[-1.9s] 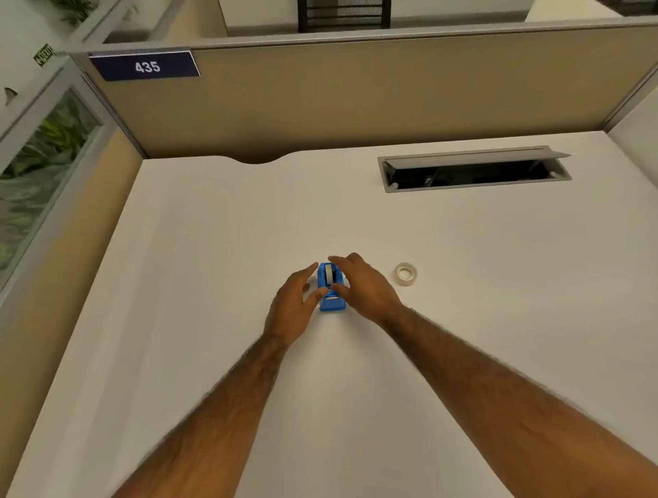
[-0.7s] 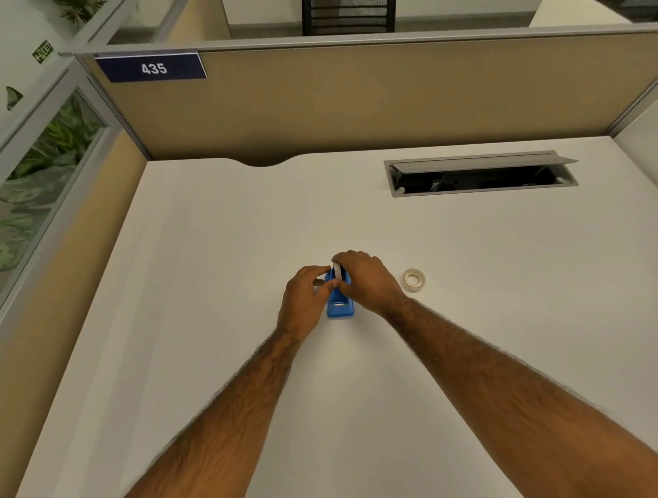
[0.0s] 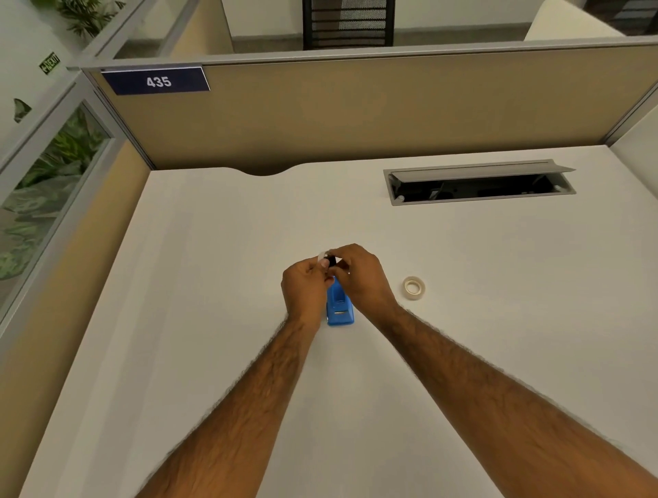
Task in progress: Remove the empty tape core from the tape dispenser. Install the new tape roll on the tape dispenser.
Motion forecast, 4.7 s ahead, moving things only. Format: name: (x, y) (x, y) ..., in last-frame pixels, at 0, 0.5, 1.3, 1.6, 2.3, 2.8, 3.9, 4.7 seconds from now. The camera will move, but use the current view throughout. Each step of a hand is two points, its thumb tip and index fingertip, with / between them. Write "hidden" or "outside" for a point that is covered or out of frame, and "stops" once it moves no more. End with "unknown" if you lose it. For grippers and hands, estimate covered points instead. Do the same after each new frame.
empty white tape core: (324, 260) (324, 234) stops
small black spindle: (332, 261) (348, 256) (340, 260) (332, 268) (332, 278) (329, 278) (334, 279) hidden
full roll of clear tape: (412, 287) (412, 287) (412, 287) (412, 287) hidden hidden (340, 279) (340, 282)
left hand: (324, 259)/(329, 259) (317, 234)/(313, 232) (311, 228)/(310, 239) (323, 256)/(328, 270) (327, 282)/(328, 274) (323, 281)/(324, 274) (329, 282)/(331, 276) (334, 284)/(334, 279)
right hand: (333, 264)/(329, 256) (346, 262)/(351, 255) (340, 264)/(343, 258) (333, 274)/(334, 263) (395, 273)/(397, 262) (400, 290)/(405, 277) (339, 292)/(339, 265) (337, 295)/(338, 270)

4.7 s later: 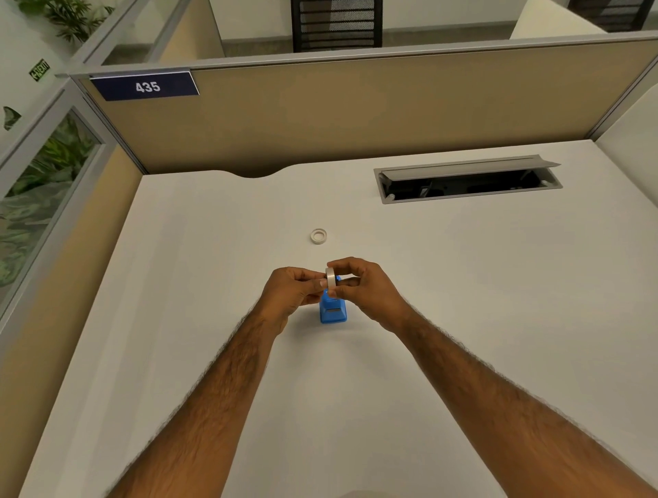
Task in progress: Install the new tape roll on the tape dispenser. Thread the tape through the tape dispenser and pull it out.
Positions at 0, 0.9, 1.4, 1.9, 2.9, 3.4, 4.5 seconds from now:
left hand: (325, 282)/(325, 277) (308, 279)/(311, 276) (312, 284)/(316, 281) (313, 287)/(315, 283) (331, 287)/(320, 273) stops
right hand: (328, 293)/(329, 269) (334, 290)/(330, 266) (330, 295)/(326, 270) (329, 298)/(326, 272) (336, 289)/(331, 268) (327, 275)/(330, 276) (332, 282)/(331, 277)

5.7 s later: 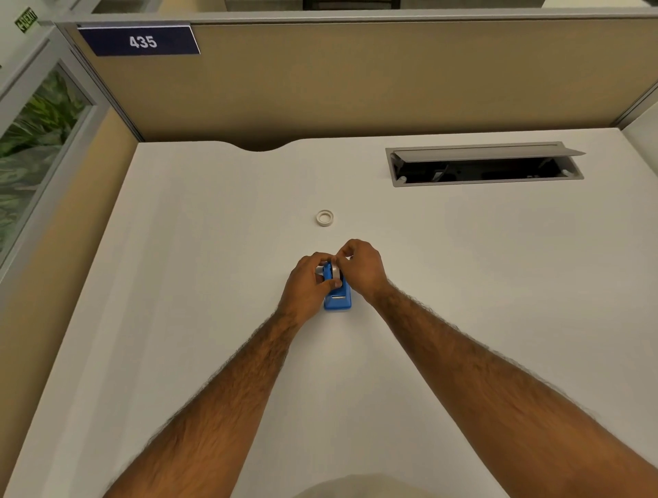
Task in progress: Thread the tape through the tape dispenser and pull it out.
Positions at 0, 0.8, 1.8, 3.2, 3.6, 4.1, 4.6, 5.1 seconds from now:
right hand: (339, 257)/(339, 259) (341, 257)/(340, 259) (335, 272)/(337, 261) (338, 272)/(339, 262) (335, 261)/(338, 260) (337, 260)/(339, 260) (334, 261)/(339, 260) (336, 266)/(341, 263)

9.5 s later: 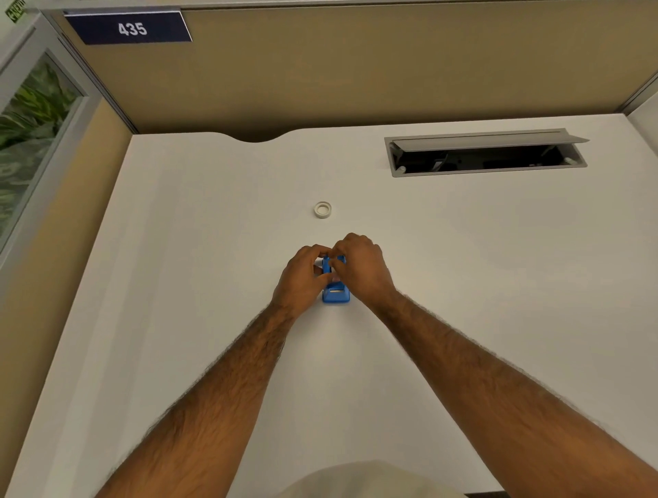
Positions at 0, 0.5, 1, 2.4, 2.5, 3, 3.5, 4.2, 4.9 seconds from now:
right hand: (336, 258)/(333, 261) (335, 265)/(338, 264) (338, 262)/(336, 260) (338, 266)/(336, 259) (338, 266)/(337, 259) (338, 267)/(339, 262) (339, 270)/(339, 266) stops

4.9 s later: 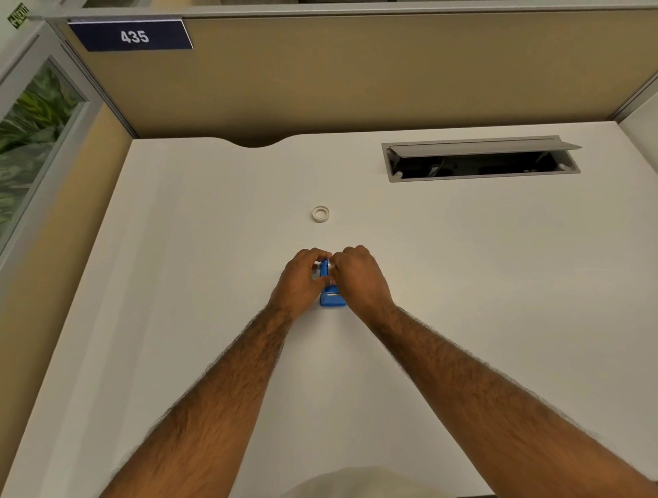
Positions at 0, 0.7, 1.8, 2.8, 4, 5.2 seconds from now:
left hand: (333, 278)/(329, 260) (333, 278)/(328, 261) (337, 277)/(328, 258) (332, 278)/(327, 258) (334, 281)/(328, 255) (335, 301)/(328, 254)

